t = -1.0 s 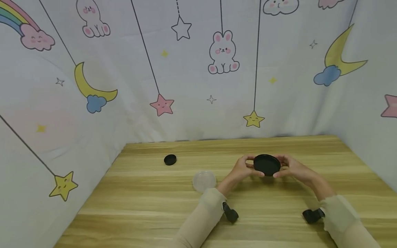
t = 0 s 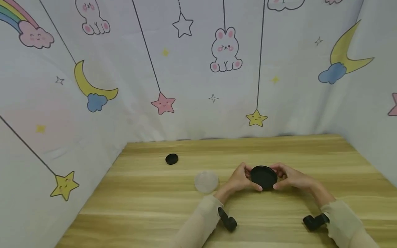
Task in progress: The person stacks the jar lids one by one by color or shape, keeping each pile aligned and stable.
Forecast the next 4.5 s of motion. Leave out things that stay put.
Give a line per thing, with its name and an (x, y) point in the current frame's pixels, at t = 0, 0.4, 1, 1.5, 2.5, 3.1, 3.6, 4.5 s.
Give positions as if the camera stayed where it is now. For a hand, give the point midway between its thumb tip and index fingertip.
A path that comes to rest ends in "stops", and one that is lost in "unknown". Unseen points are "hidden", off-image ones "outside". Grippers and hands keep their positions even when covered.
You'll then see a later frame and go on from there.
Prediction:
left hand: (253, 179) (252, 181) (251, 179) (246, 162) (168, 143) (157, 151) (163, 155) (168, 154)
right hand: (266, 176) (266, 178) (267, 175) (268, 158) (199, 136) (178, 150) (173, 155) (172, 152)

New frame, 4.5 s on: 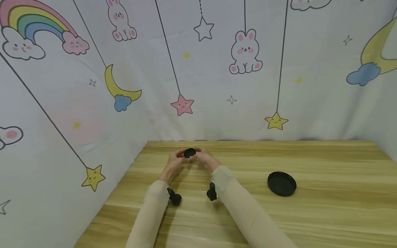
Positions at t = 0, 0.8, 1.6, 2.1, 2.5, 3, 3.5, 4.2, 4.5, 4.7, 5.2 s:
small black lid: (190, 153) (188, 141) (211, 135) (226, 134) (248, 138) (264, 139) (268, 144) (282, 169) (281, 174) (281, 177) hidden
left hand: (185, 153) (183, 142) (205, 136) (220, 135) (241, 137) (257, 137) (261, 144) (277, 168) (277, 173) (276, 177) unknown
right hand: (189, 152) (188, 140) (210, 133) (224, 133) (245, 136) (261, 136) (266, 141) (279, 167) (279, 172) (278, 174) unknown

